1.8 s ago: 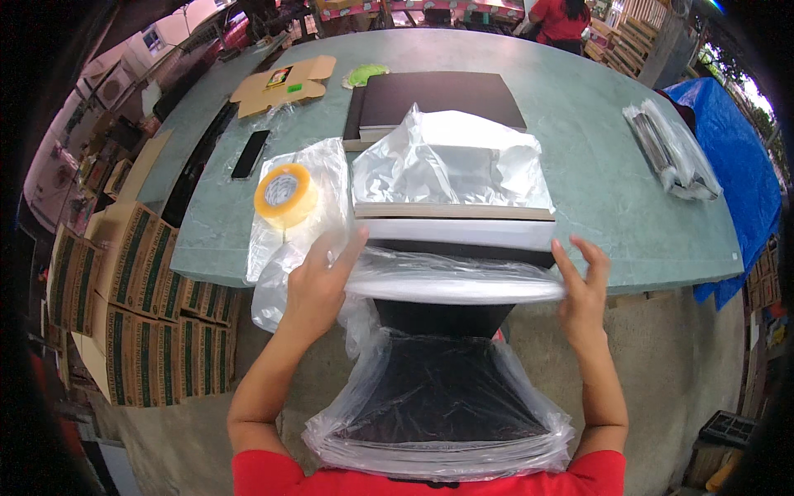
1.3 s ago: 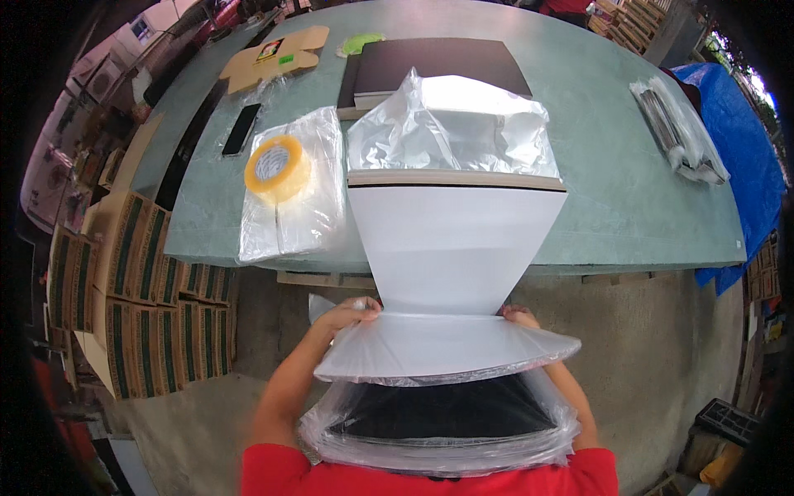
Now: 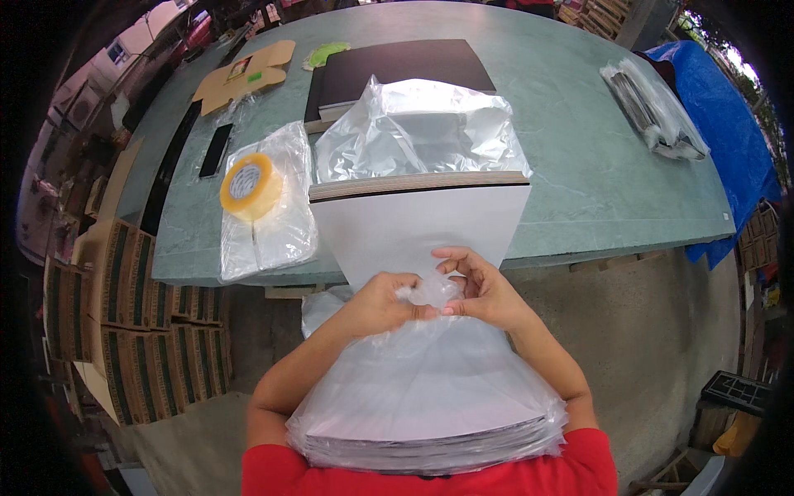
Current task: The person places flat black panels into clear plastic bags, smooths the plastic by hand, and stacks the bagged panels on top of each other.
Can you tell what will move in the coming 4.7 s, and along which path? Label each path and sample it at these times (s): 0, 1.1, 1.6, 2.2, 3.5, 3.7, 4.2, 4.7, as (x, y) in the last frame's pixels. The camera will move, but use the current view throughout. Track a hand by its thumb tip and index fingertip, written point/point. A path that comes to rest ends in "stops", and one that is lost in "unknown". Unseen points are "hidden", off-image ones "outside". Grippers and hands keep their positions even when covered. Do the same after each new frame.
black and white panel: (419, 233) (419, 233) (419, 233) (419, 233) (417, 308) (434, 347) (423, 374) (423, 374)
clear plastic bag: (432, 293) (442, 302) (415, 275) (482, 321) (414, 308) (433, 350) (427, 385) (427, 385)
bunch of clear plastic bags: (329, 310) (365, 291) (291, 286) (393, 323) (293, 332) (314, 309) (327, 325) (371, 302)
left hand: (433, 311)/(417, 307) (402, 276)/(386, 265) (381, 282)/(365, 262) (411, 357)/(422, 348) (307, 314)/(322, 292) (360, 315)/(365, 313) (423, 412)/(428, 405) (393, 230)/(404, 200)
right hand: (444, 309)/(437, 267) (475, 286)/(478, 296) (466, 298)/(464, 297) (488, 352)/(485, 374) (531, 294)/(525, 289) (487, 306)/(489, 303) (454, 404)/(426, 384) (420, 273)/(414, 248)

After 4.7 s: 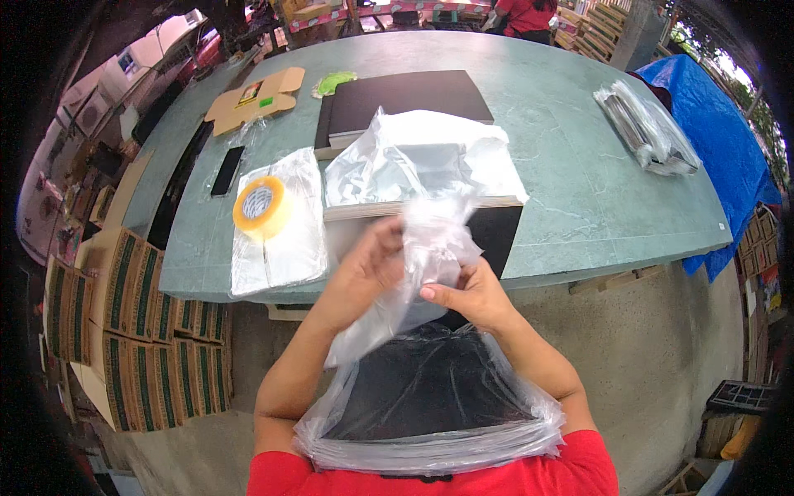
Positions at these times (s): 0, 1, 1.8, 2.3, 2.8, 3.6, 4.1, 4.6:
black and white panel: (478, 242) (478, 242) (478, 242) (478, 242) (478, 242) (478, 242) (478, 242) (419, 336)
clear plastic bag: (434, 246) (423, 297) (427, 299) (412, 275) (418, 332) (438, 315) (417, 248) (420, 336)
bunch of clear plastic bags: (378, 316) (381, 263) (333, 319) (335, 299) (374, 349) (318, 317) (297, 309) (309, 373)
left hand: (399, 250)/(409, 224) (367, 248)/(360, 240) (315, 295)/(316, 283) (366, 286)/(354, 277) (424, 300)/(425, 310) (362, 379)/(361, 370) (298, 251)/(312, 208) (324, 334)/(338, 319)
right hand: (424, 291)/(417, 268) (454, 306)/(456, 307) (479, 309)/(476, 309) (469, 328)/(473, 321) (452, 372)/(432, 355) (515, 263)/(515, 251) (535, 245)/(517, 202) (519, 322)/(505, 314)

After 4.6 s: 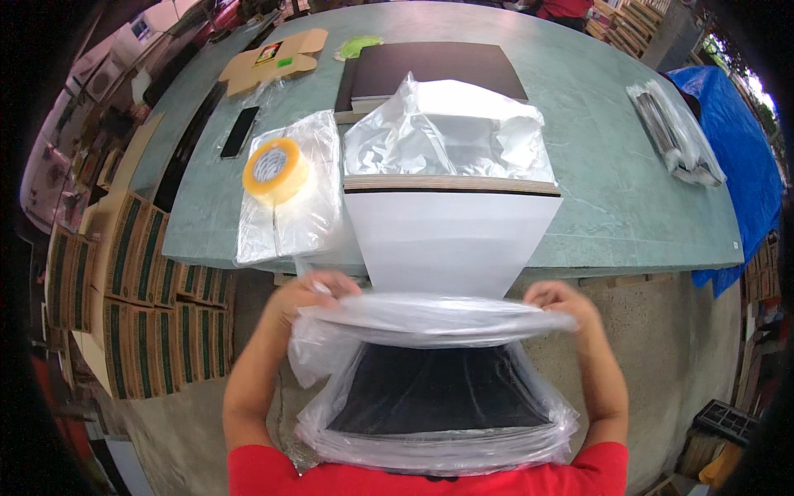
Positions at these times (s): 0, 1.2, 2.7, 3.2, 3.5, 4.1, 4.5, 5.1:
black and white panel: (437, 319) (459, 383) stops
clear plastic bag: (437, 319) (459, 385) stops
clear plastic bag: hidden (523, 269) (540, 271) (537, 304) (514, 299) (544, 326) (459, 307) (474, 221)
bunch of clear plastic bags: (316, 350) (362, 266) (387, 291) (365, 278) (338, 269) (369, 350) (318, 271) (335, 299)
left hand: (336, 309)/(352, 293) (478, 280)/(480, 227) (397, 268)/(392, 273) (444, 296)/(440, 291) (480, 329)/(482, 308) (426, 324)/(420, 333) (367, 319)/(365, 309) (323, 234)/(353, 200)
right hand: (539, 314)/(525, 304) (451, 294)/(446, 268) (517, 300)/(512, 304) (530, 277)/(509, 292) (515, 318)/(520, 288) (510, 374)/(480, 371) (529, 326)/(526, 322) (574, 248)/(562, 204)

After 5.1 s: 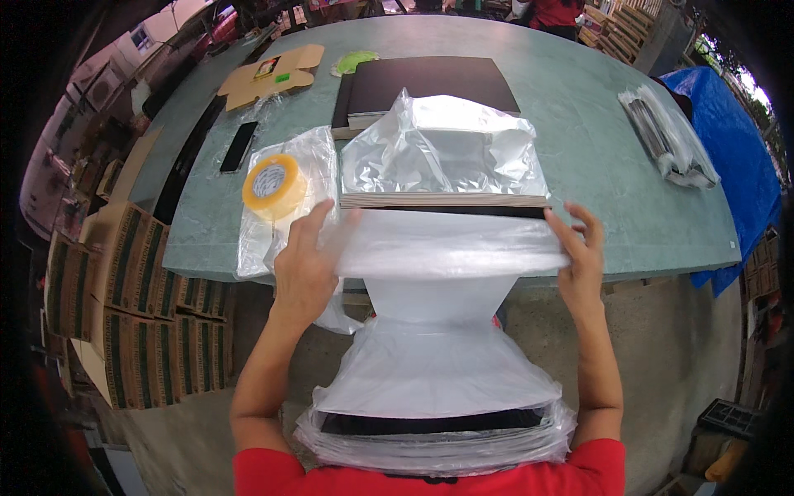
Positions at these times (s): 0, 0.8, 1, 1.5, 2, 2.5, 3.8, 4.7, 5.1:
black and white panel: (443, 267) (440, 376) (442, 390) stops
clear plastic bag: (447, 246) (440, 378) (442, 392) stops
clear plastic bag: hidden hidden hidden hidden (464, 314) (443, 302) (447, 264) (438, 355) (444, 311)
bunch of clear plastic bags: (333, 312) (315, 330) (338, 347) (332, 307) (441, 270) (417, 254) (367, 304) (408, 302) (319, 300)
left hand: (320, 250)/(348, 217) (368, 324)/(371, 319) (363, 318)/(358, 306) (413, 302)/(421, 288) (463, 313)/(446, 230) (420, 258)/(407, 237) (360, 260)/(352, 250) (413, 374)/(429, 371) (366, 347)/(360, 344)
right hand: (566, 257)/(553, 215) (493, 325)/(493, 323) (511, 314)/(512, 313) (449, 351)/(449, 341) (471, 342)/(462, 286) (473, 318)/(472, 317) (501, 320)/(499, 321) (514, 383)/(501, 376) (537, 291)/(531, 287)

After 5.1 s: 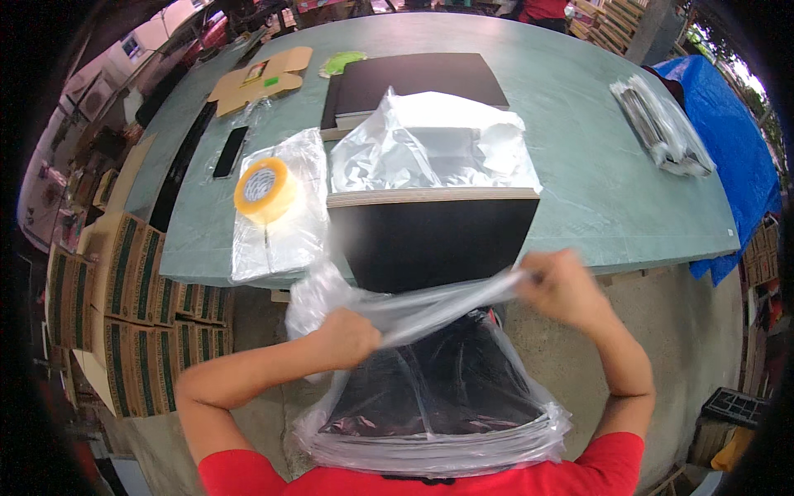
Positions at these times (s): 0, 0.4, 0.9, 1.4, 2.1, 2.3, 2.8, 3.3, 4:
black and white panel: (432, 244) (432, 244) (429, 321) (435, 390) (437, 376) stops
clear plastic bag: (440, 308) (440, 244) (439, 319) (443, 382) (436, 379) stops
clear plastic bag: hidden hidden hidden hidden hidden hidden (447, 279) (452, 300) (454, 293)
bunch of clear plastic bags: (316, 298) (340, 308) (291, 341) (314, 348) (322, 351) (338, 324) (423, 286) (403, 275) (352, 315)
left hand: (363, 345)/(357, 342) (316, 238)/(326, 189) (311, 317)/(328, 288) (324, 375)/(332, 371) (361, 318)/(357, 310) (369, 423)/(386, 416) (447, 299)/(449, 256) (393, 254)/(395, 246) (330, 286)/(333, 282)
right hand: (534, 287)/(528, 283) (553, 249)/(540, 197) (540, 313)/(523, 295) (524, 368)/(515, 366) (519, 302)/(514, 305) (513, 433)/(467, 423) (437, 316)/(434, 309) (488, 355)/(483, 329) (535, 293)/(530, 298)

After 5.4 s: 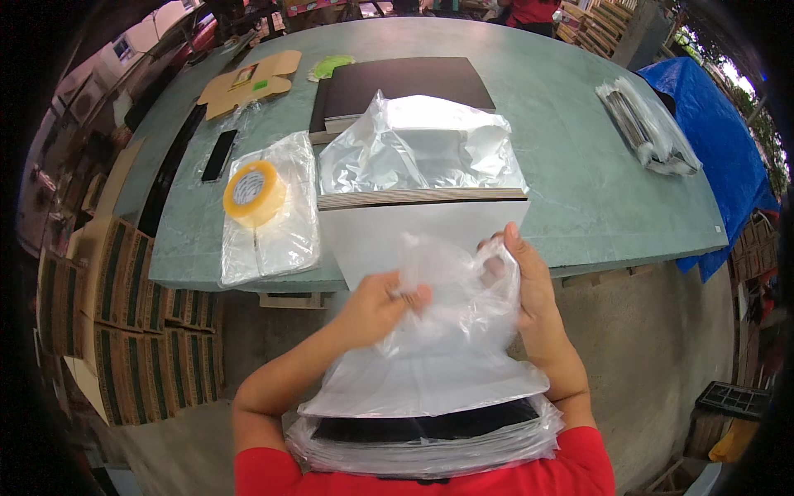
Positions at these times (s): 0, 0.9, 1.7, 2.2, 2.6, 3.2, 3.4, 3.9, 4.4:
black and white panel: (422, 236) (422, 236) (422, 236) (422, 236) (428, 285) (425, 376) stops
clear plastic bag: (457, 295) (418, 331) (436, 291) (404, 241) (426, 286) (423, 379) stops
bunch of clear plastic bags: (391, 335) (339, 343) (292, 311) (320, 320) (302, 331) (325, 343) (337, 321) (389, 343) (427, 296)
left hand: (422, 291)/(424, 288) (361, 296)/(369, 309) (348, 318)/(348, 308) (283, 231)/(276, 200) (302, 296)/(307, 258) (340, 316)/(334, 314) (354, 365)/(349, 360) (418, 274)/(416, 262) (391, 233)/(385, 239)
right hand: (482, 261)/(469, 270) (508, 391)/(487, 372) (515, 317)/(516, 308) (525, 243)/(513, 200) (554, 287)/(535, 263) (485, 309)/(487, 305) (541, 384)/(504, 386) (394, 328)/(389, 321) (453, 354)/(447, 331)

